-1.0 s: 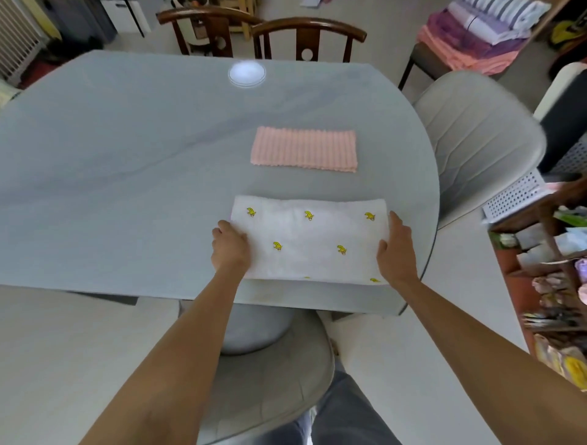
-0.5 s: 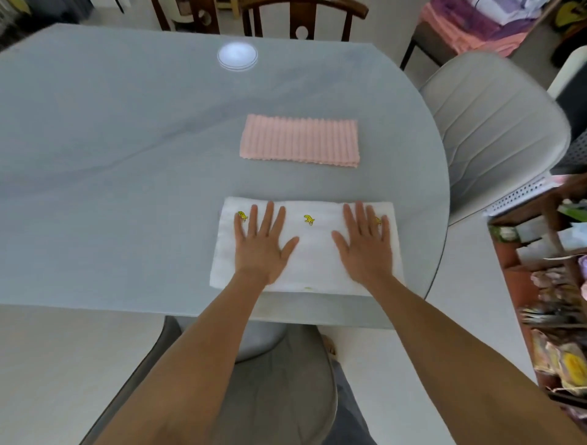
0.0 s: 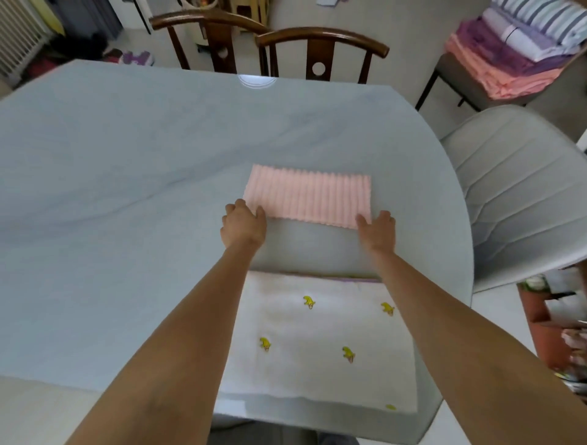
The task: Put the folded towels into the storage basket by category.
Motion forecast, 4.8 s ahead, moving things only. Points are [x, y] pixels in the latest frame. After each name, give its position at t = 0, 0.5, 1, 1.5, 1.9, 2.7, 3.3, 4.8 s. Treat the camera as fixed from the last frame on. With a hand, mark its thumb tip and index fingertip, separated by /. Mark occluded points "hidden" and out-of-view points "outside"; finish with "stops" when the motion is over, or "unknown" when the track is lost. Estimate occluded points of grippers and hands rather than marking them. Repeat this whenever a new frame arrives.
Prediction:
pink ribbed towel: [309, 195] [309, 189] [320, 216] [306, 346] [308, 339] [307, 337] [333, 333] hidden
stack of folded towels (white printed, purple, green): [316, 339] [316, 339] [316, 339] [316, 339] [316, 339] [305, 365] [320, 318] hidden
left hand: [258, 206]/[243, 204] [274, 177]/[266, 187] [262, 189]/[262, 189] [236, 304]/[234, 311] [233, 300]/[227, 297] [251, 305]/[225, 315] [329, 308]/[292, 286] unknown
right hand: [359, 215]/[381, 215] [343, 194]/[359, 189] [377, 206]/[382, 206] [379, 314]/[385, 313] [381, 317]/[389, 306] [361, 325]/[368, 329] [335, 299]/[368, 280] unknown

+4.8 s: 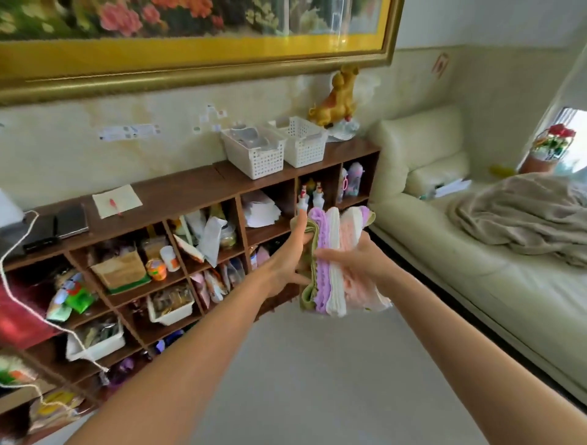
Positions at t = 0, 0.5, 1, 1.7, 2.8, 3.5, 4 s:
pink ribbed towel: [356, 271] [380, 189] [348, 142] [322, 104] [316, 132] [303, 118] [302, 121]
stack of folded towels (white printed, purple, green): [332, 263] [362, 191] [364, 150] [306, 114] [303, 143] [297, 127] [298, 126]
left hand: [304, 210]/[323, 229] [357, 137]/[361, 156] [351, 133]/[367, 92] [296, 79]/[309, 76] [292, 127]/[302, 115] [298, 132]/[290, 125] [294, 133]/[290, 136]
right hand: [311, 249]/[343, 236] [354, 161]/[369, 167] [364, 126]/[359, 109] [301, 93]/[310, 85] [295, 124]/[305, 121] [306, 129]/[302, 123] [308, 129]/[309, 124]

